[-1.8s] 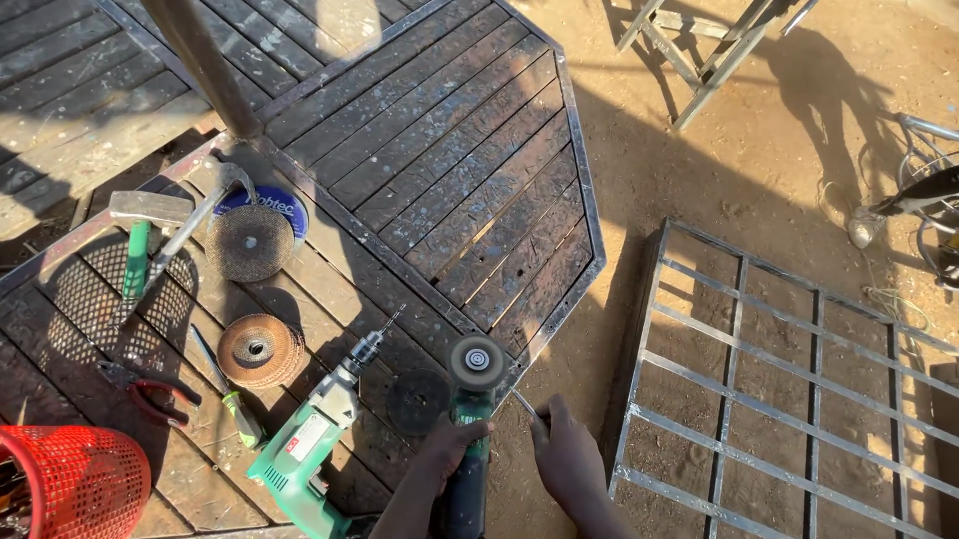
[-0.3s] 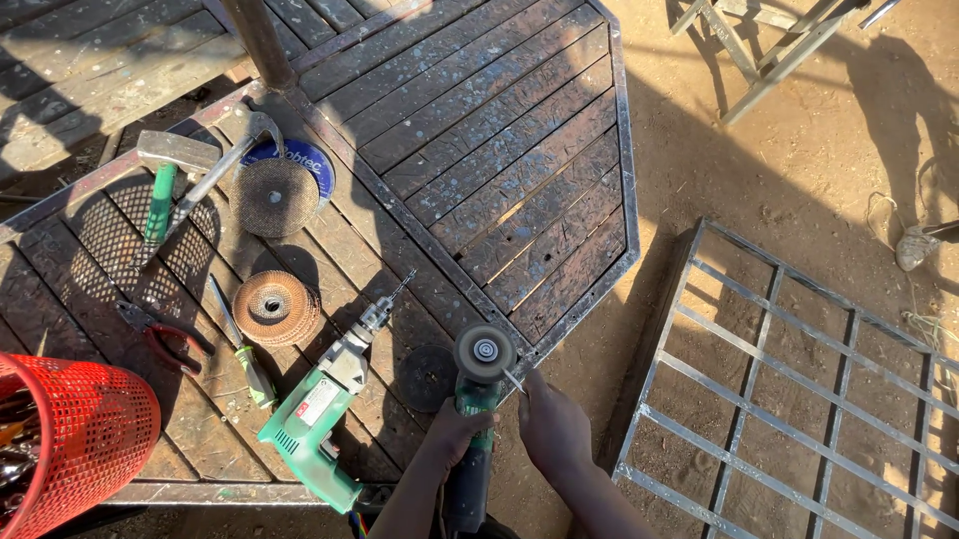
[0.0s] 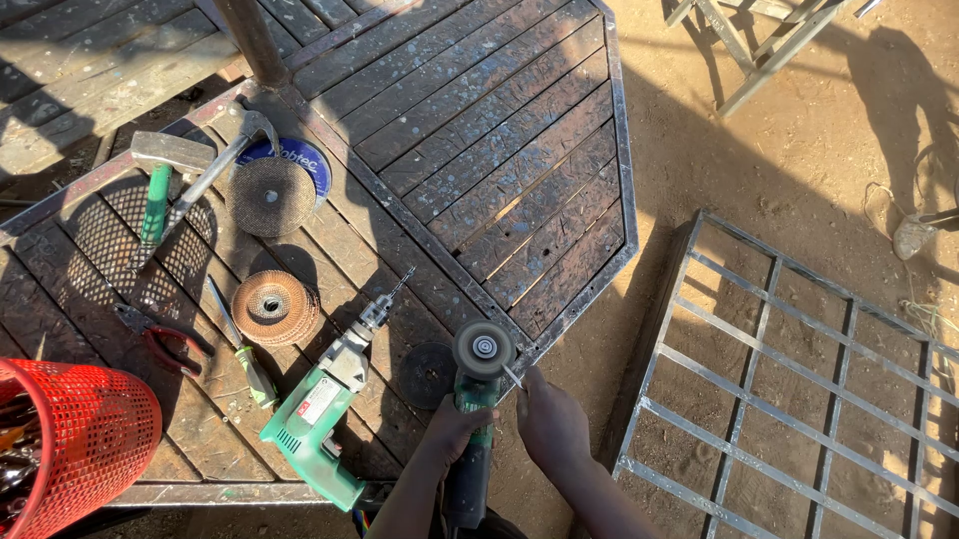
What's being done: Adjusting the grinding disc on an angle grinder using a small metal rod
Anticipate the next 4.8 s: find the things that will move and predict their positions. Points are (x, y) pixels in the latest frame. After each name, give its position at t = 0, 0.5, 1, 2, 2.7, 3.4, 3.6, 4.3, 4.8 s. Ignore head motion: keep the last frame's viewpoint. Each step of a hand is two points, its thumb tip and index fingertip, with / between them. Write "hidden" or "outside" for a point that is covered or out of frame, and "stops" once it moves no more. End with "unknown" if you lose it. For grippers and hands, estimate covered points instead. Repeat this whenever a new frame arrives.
small metal rod: (515, 379) (512, 380) (510, 381) (508, 384) (513, 398) (553, 413) (554, 413) (516, 389) (510, 381)
right hand: (519, 394)/(527, 395) (515, 394)/(524, 395) (513, 394)/(523, 390) (518, 393)/(518, 411) (515, 391)/(508, 407) (546, 414)/(537, 442) (550, 415)/(543, 437) (523, 403)/(530, 403) (516, 396)/(522, 401)

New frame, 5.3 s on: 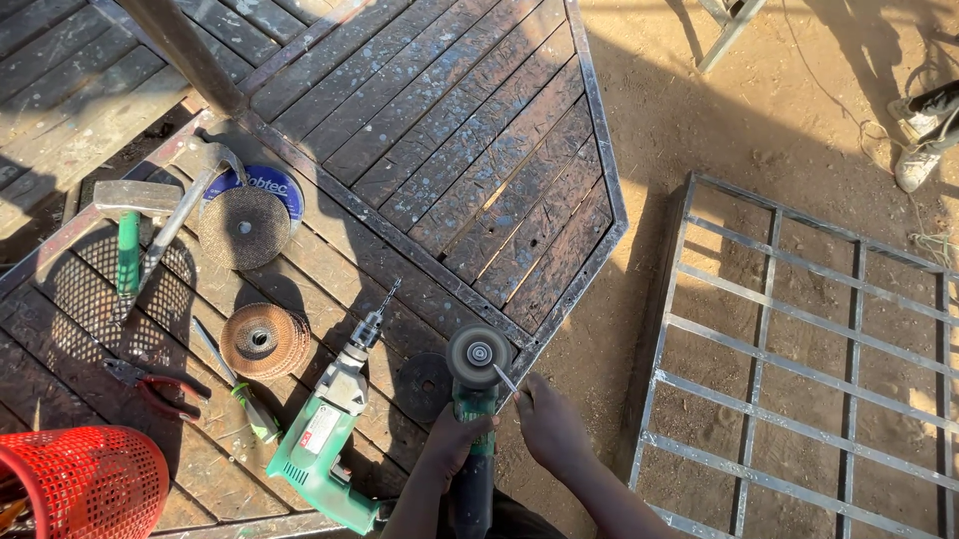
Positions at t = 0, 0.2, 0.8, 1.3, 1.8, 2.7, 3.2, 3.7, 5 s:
small metal rod: (509, 383) (510, 384) (510, 385) (511, 387) (513, 388) (512, 385) (509, 383) (539, 424) (539, 402)
left hand: (499, 419)/(491, 410) (499, 420)/(493, 413) (498, 419)/(492, 414) (498, 420)/(491, 414) (498, 419)/(490, 416) (498, 419)/(490, 414) (497, 420)/(491, 409) (494, 398)/(495, 405) (495, 402)/(484, 396)
right hand: (518, 395)/(524, 405) (518, 395)/(523, 404) (523, 398)/(520, 415) (525, 393)/(517, 418) (525, 392)/(523, 405) (521, 400)/(530, 409) (522, 398)/(524, 412) (518, 450)/(528, 451) (547, 419)/(558, 434)

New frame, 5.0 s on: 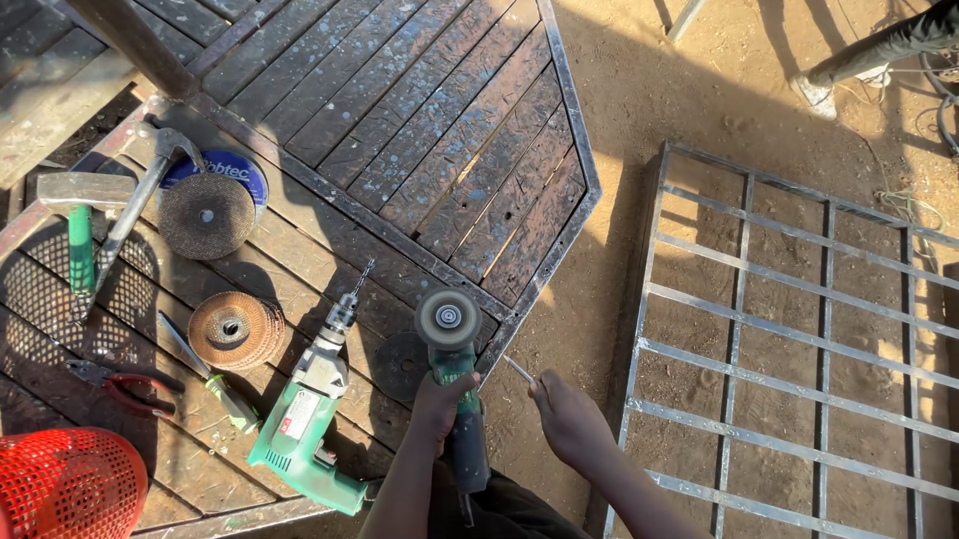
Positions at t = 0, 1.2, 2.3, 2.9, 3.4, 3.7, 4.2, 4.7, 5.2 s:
small metal rod: (521, 373) (489, 351) (493, 330) (498, 327) (497, 326) (496, 326) (497, 312) (518, 343) (513, 364)
right hand: (530, 389)/(542, 403) (499, 363)/(508, 366) (510, 330)/(504, 332) (517, 326)/(509, 327) (503, 327)/(501, 323) (503, 326)/(499, 325) (508, 317)/(508, 314) (537, 349)/(533, 355) (513, 370)/(507, 371)

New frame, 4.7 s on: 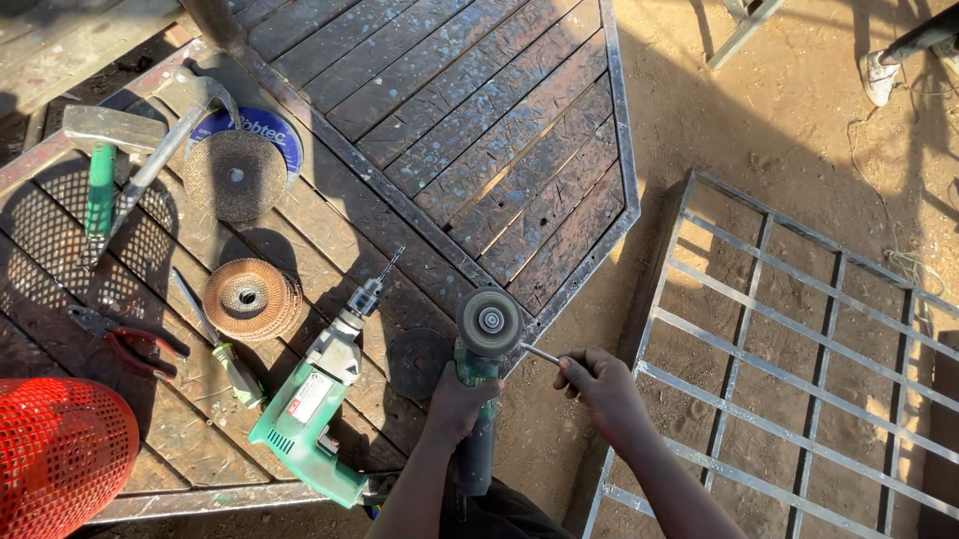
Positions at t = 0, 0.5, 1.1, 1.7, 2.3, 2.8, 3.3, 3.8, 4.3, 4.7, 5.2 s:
green and black angle grinder: (478, 380) (479, 381) (473, 380) (473, 379) (483, 367) (483, 368) (481, 368) (488, 357) (479, 370) stops
small metal rod: (542, 355) (533, 375) (558, 385) (558, 372) (545, 440) (545, 433) (536, 427) (536, 416) (529, 373) (521, 345) (513, 347)
left hand: (501, 382)/(481, 369) (500, 382)/(481, 367) (496, 383)/(478, 370) (495, 383)/(477, 373) (501, 358)/(504, 370) (499, 354)/(502, 360) (496, 350)/(502, 362) (506, 352)/(508, 362) (502, 370)/(482, 361) stops
right hand: (561, 363)/(556, 369) (533, 382)/(525, 381) (565, 394)/(551, 387) (565, 379)/(548, 374) (506, 480)/(524, 465) (510, 473)/(535, 460) (506, 474)/(530, 452) (512, 471)/(538, 448) (540, 385)/(545, 391) (528, 362)/(536, 357) (520, 361)/(528, 355)

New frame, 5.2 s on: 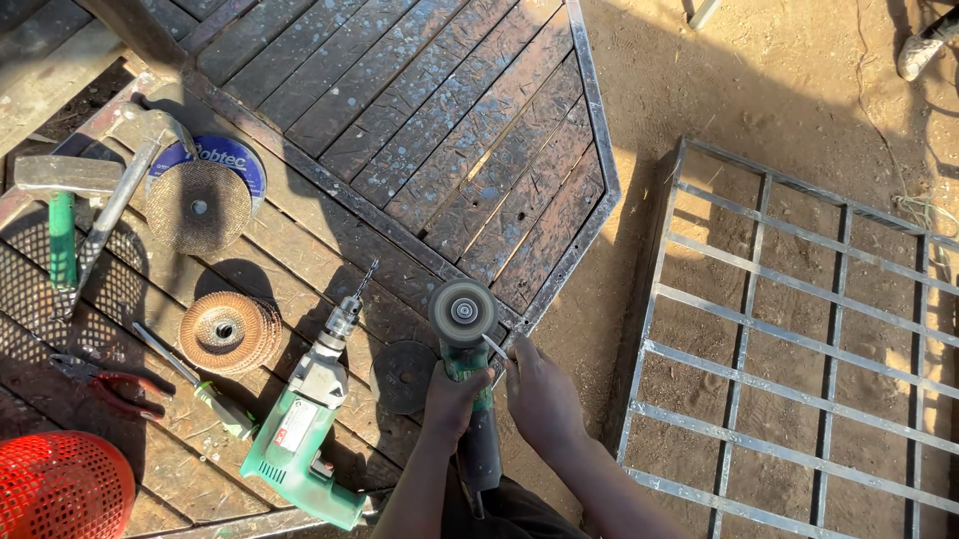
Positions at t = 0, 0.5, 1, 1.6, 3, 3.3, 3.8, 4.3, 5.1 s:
small metal rod: (498, 350) (497, 345) (499, 343) (495, 345) (502, 378) (478, 355) (502, 301) (506, 304) (628, 387)
right hand: (506, 364)/(514, 357) (507, 358)/(513, 364) (512, 348)/(506, 370) (504, 359)/(516, 367) (504, 369)/(501, 411) (490, 353)/(485, 383) (522, 332)/(512, 338) (505, 322)/(509, 331) (640, 370)/(620, 378)

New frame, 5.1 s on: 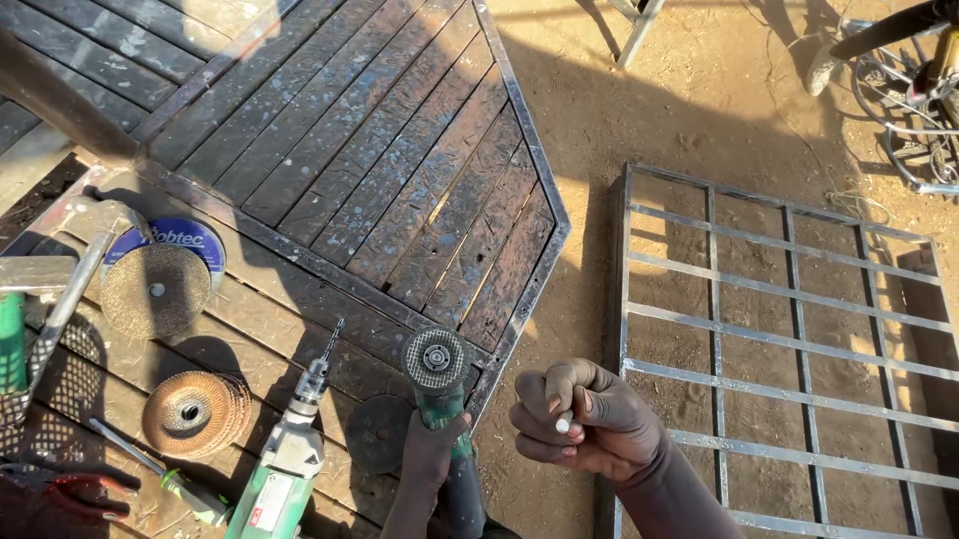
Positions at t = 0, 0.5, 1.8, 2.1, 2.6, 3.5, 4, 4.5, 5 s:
small metal rod: (565, 422) (576, 423) (499, 478) (497, 484) (510, 426) (476, 394) (476, 395) (475, 392) (475, 404)
left hand: (467, 417)/(446, 409) (468, 417)/(448, 411) (464, 399)/(471, 412) (465, 401)/(469, 410) (466, 421)/(440, 411) stops
right hand: (574, 405)/(556, 415) (582, 398)/(564, 414) (483, 528)/(499, 510) (488, 526)/(497, 513) (517, 441)/(517, 449) (488, 408)/(494, 406) (487, 408)/(493, 410) (489, 401)/(498, 417) (486, 398)/(477, 423)

